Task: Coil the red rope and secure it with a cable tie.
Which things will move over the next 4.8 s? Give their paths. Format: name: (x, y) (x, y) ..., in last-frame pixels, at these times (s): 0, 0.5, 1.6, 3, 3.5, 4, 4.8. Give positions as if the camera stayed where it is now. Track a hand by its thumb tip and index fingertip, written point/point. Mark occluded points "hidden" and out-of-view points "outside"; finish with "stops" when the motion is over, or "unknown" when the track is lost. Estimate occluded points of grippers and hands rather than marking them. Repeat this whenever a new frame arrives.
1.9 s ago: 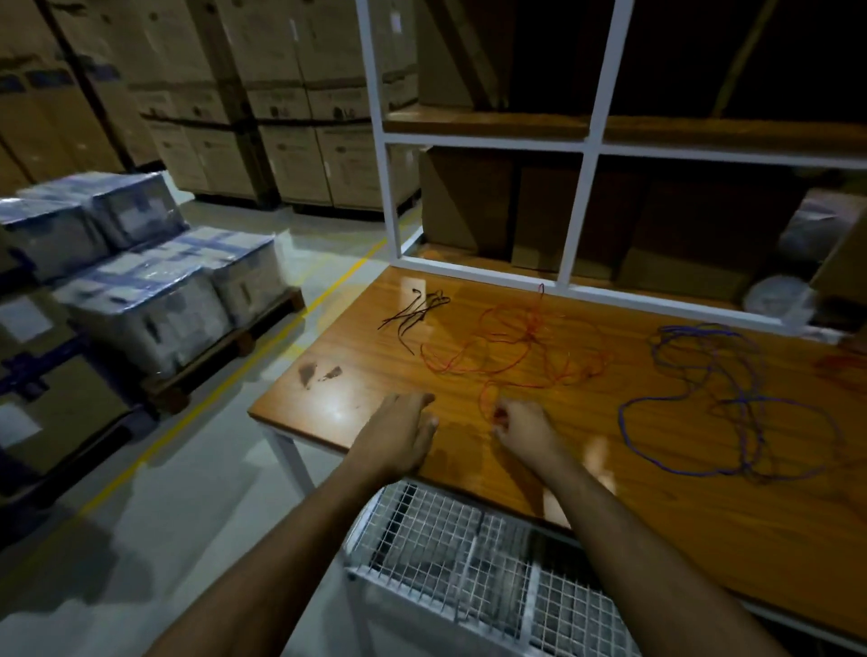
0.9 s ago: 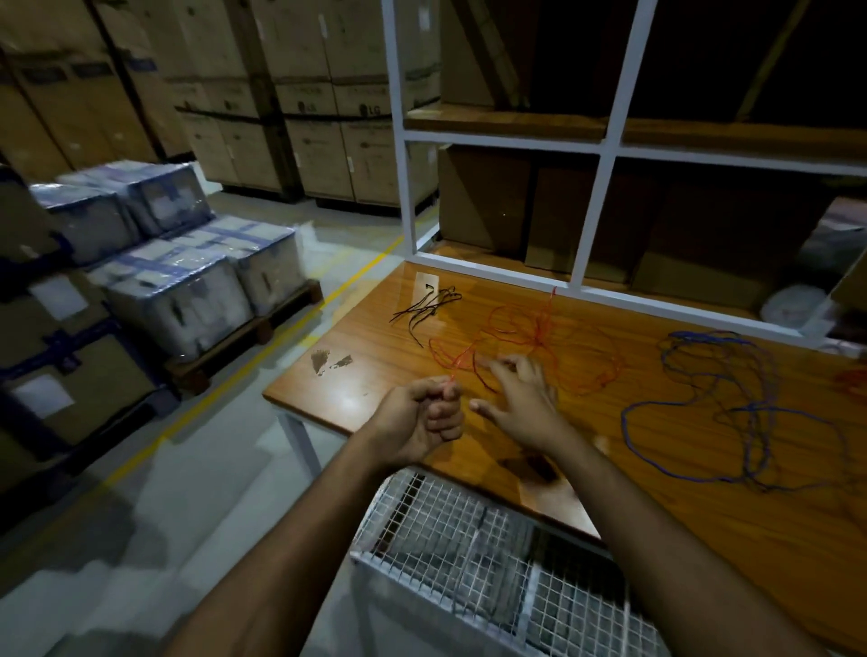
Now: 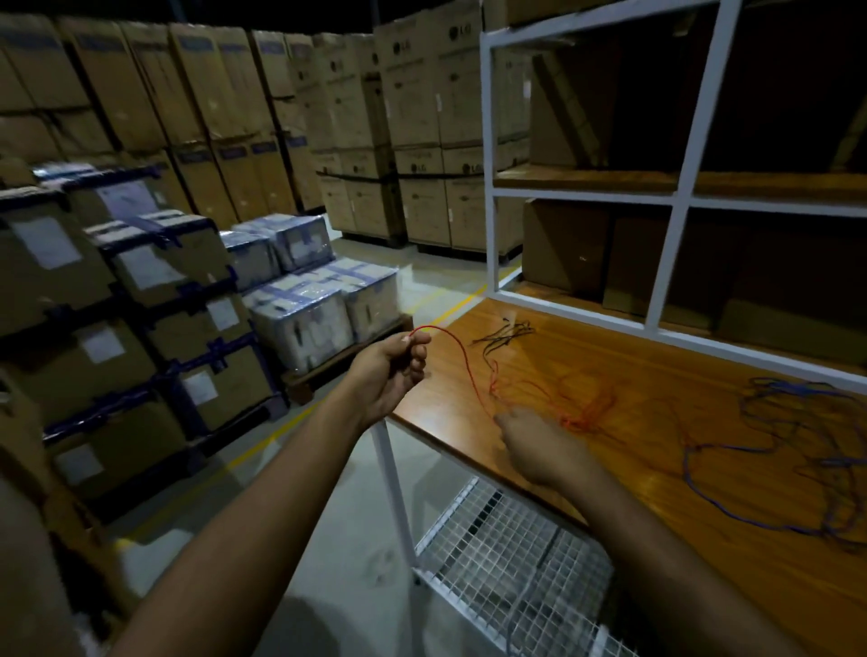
thin red rope: (490, 404) (439, 404) (409, 324) (446, 353) (449, 352) (416, 301) (427, 329)
left hand: (409, 342)/(429, 341) (406, 311)/(425, 319) (381, 265)/(388, 284) (370, 265)/(366, 283) (363, 276)/(363, 293) (337, 269)/(338, 285) (384, 285)/(381, 305)
right hand: (505, 433)/(495, 423) (420, 301)/(424, 300) (411, 390)/(394, 387) (458, 359)/(458, 351) (484, 347)/(468, 338) (525, 327)/(516, 327) (434, 345)/(423, 357)

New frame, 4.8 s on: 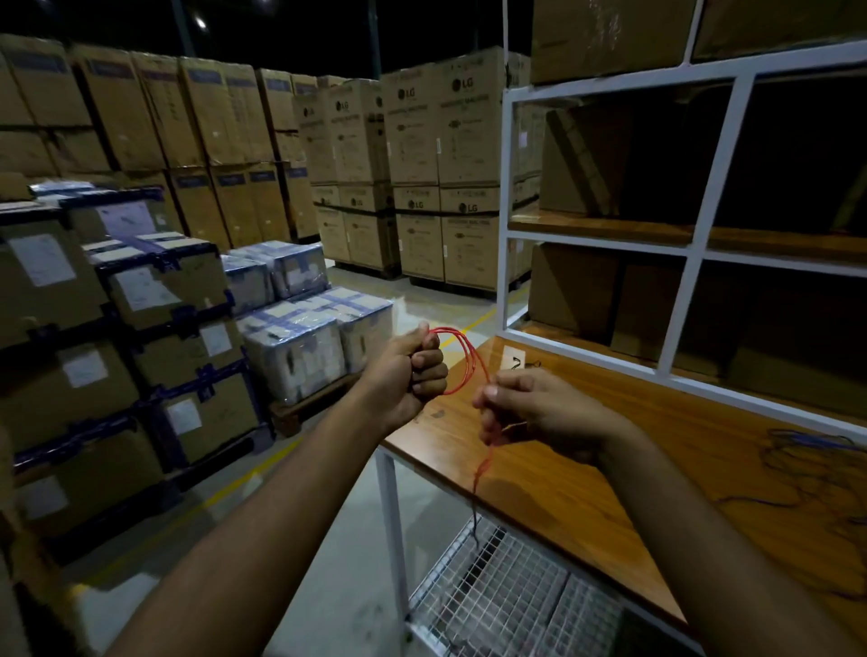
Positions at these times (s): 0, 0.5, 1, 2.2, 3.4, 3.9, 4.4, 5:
thin red rope: (474, 373) (468, 357) (458, 356) (453, 360) (462, 369) (458, 346) (447, 359) (462, 335)
left hand: (429, 325)/(428, 346) (415, 315)/(407, 334) (404, 314)/(409, 335) (427, 332)/(436, 350) (420, 331)/(416, 352) (412, 304)/(408, 324) (419, 313)/(424, 333) (417, 307)/(420, 322)
right hand: (485, 390)/(471, 403) (508, 416)/(506, 427) (488, 422)/(487, 414) (475, 328)/(460, 347) (503, 397)/(504, 417) (518, 406)/(509, 431) (459, 388)/(430, 370) (506, 390)/(497, 396)

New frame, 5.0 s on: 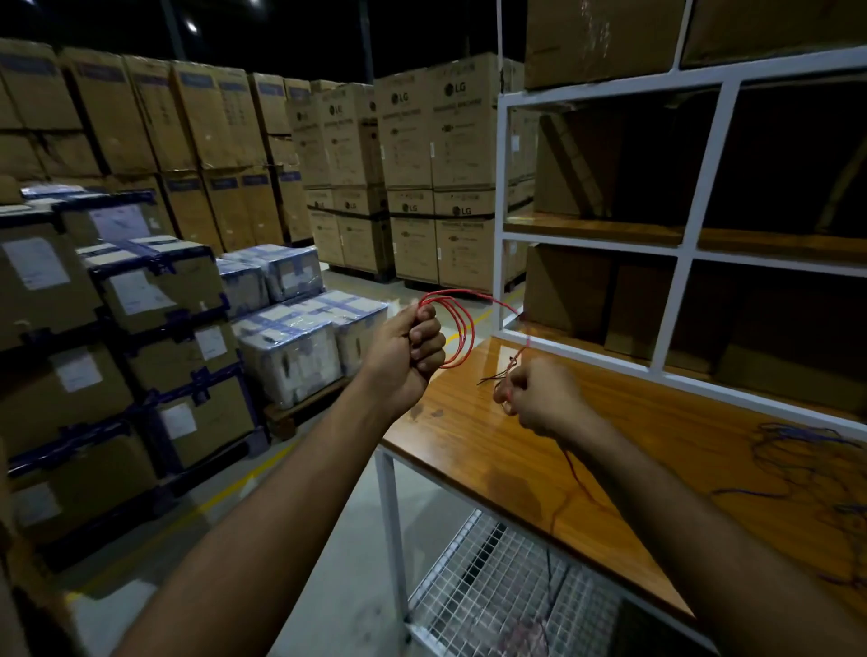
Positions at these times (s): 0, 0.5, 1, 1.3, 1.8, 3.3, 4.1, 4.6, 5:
thin red rope: (463, 332) (441, 339) (475, 352) (453, 366) (495, 372) (470, 379) (464, 385) (488, 395) (496, 397)
left hand: (419, 305)/(423, 319) (395, 319)/(399, 330) (431, 319)/(437, 334) (429, 327)/(441, 344) (456, 332)/(467, 348) (444, 338)/(460, 353) (443, 350)/(463, 362) (455, 364)/(468, 374) (464, 355)/(467, 373)
right hand: (506, 385)/(497, 392) (548, 362)/(531, 366) (502, 397)/(495, 409) (469, 367)/(454, 379) (484, 310)/(516, 325) (466, 352)/(472, 343) (475, 370)/(470, 359) (497, 368)/(482, 345) (489, 351)/(485, 377)

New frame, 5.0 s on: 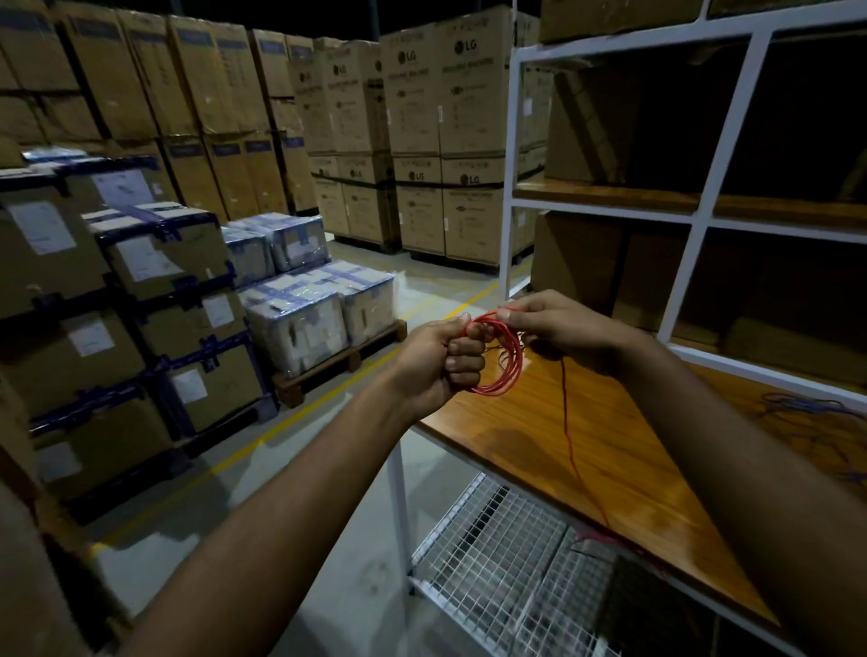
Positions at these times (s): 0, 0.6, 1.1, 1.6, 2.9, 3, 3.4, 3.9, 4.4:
thin red rope: (501, 359) (497, 358) (460, 311) (459, 319) (454, 315) (455, 314) (436, 315) (436, 316) (444, 322)
left hand: (470, 318)/(473, 334) (470, 312)/(473, 334) (416, 276)/(414, 292) (435, 290)/(445, 308) (404, 266)/(411, 287) (405, 265)/(412, 286) (386, 272)/(391, 292) (385, 274)/(391, 295) (394, 282)/(400, 301)
right hand: (495, 313)/(490, 339) (493, 300)/(505, 326) (504, 419)/(489, 412) (482, 341)/(447, 326) (504, 401)/(484, 382) (485, 405)/(465, 379) (476, 369)/(472, 371) (498, 354)/(497, 356) (506, 346)/(495, 349)

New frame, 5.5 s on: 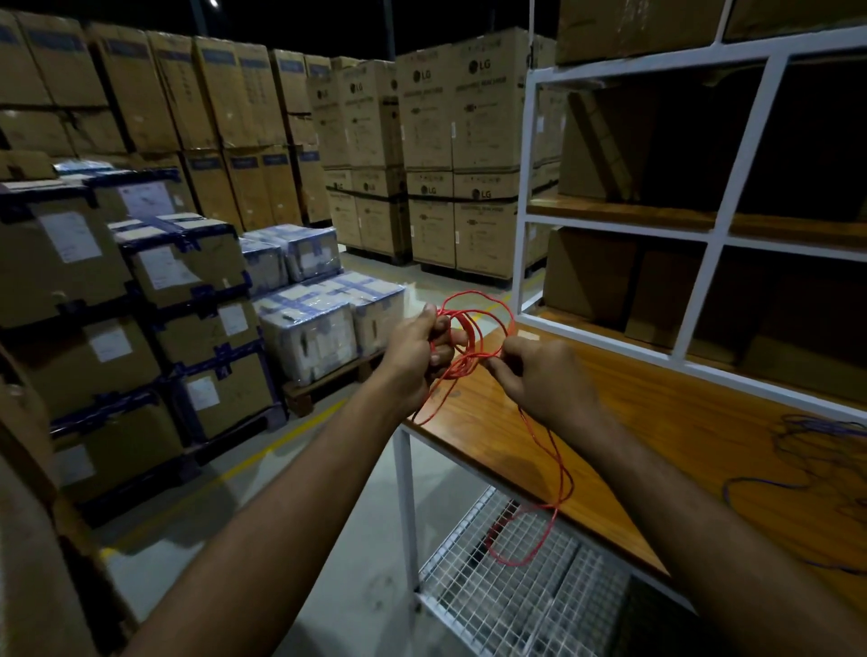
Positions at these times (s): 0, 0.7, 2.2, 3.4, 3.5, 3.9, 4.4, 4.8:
thin red rope: (467, 350) (466, 341) (471, 352) (473, 350) (471, 347) (462, 323) (471, 336) (480, 349)
left hand: (427, 306)/(444, 326) (435, 311)/(447, 328) (431, 308)/(442, 323) (437, 308)/(448, 323) (433, 305)/(444, 320) (414, 286)/(425, 300) (430, 294)/(439, 315) (441, 305)/(458, 327)
right hand: (484, 360)/(497, 363) (473, 385)/(456, 352) (495, 373)/(501, 370) (489, 364)/(484, 361) (497, 374)/(489, 363) (525, 434)/(521, 429) (529, 395)/(528, 403) (541, 322)/(522, 331)

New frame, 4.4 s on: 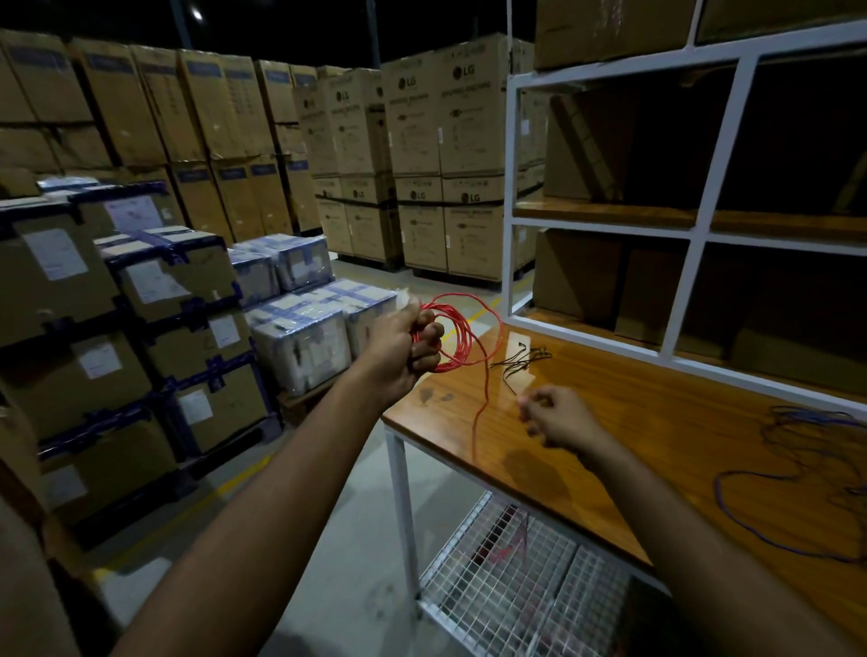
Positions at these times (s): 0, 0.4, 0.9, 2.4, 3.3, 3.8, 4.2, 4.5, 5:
thin red rope: (458, 341) (467, 353) (467, 334) (431, 332) (455, 350) (467, 362) (458, 345) (448, 337) (467, 368)
left hand: (415, 301)/(425, 321) (426, 311)/(444, 332) (423, 294)/(425, 314) (389, 303)/(400, 322) (418, 316)/(433, 338) (440, 324)/(448, 347) (423, 313)/(421, 337) (407, 305)/(414, 326) (439, 326)/(446, 351)
right hand: (518, 397)/(517, 406) (525, 325)/(508, 335) (509, 416)/(500, 424) (589, 356)/(579, 361) (493, 321)/(476, 339) (533, 308)/(521, 315) (510, 367)/(500, 385) (469, 419)/(468, 416) (469, 339)/(487, 333)

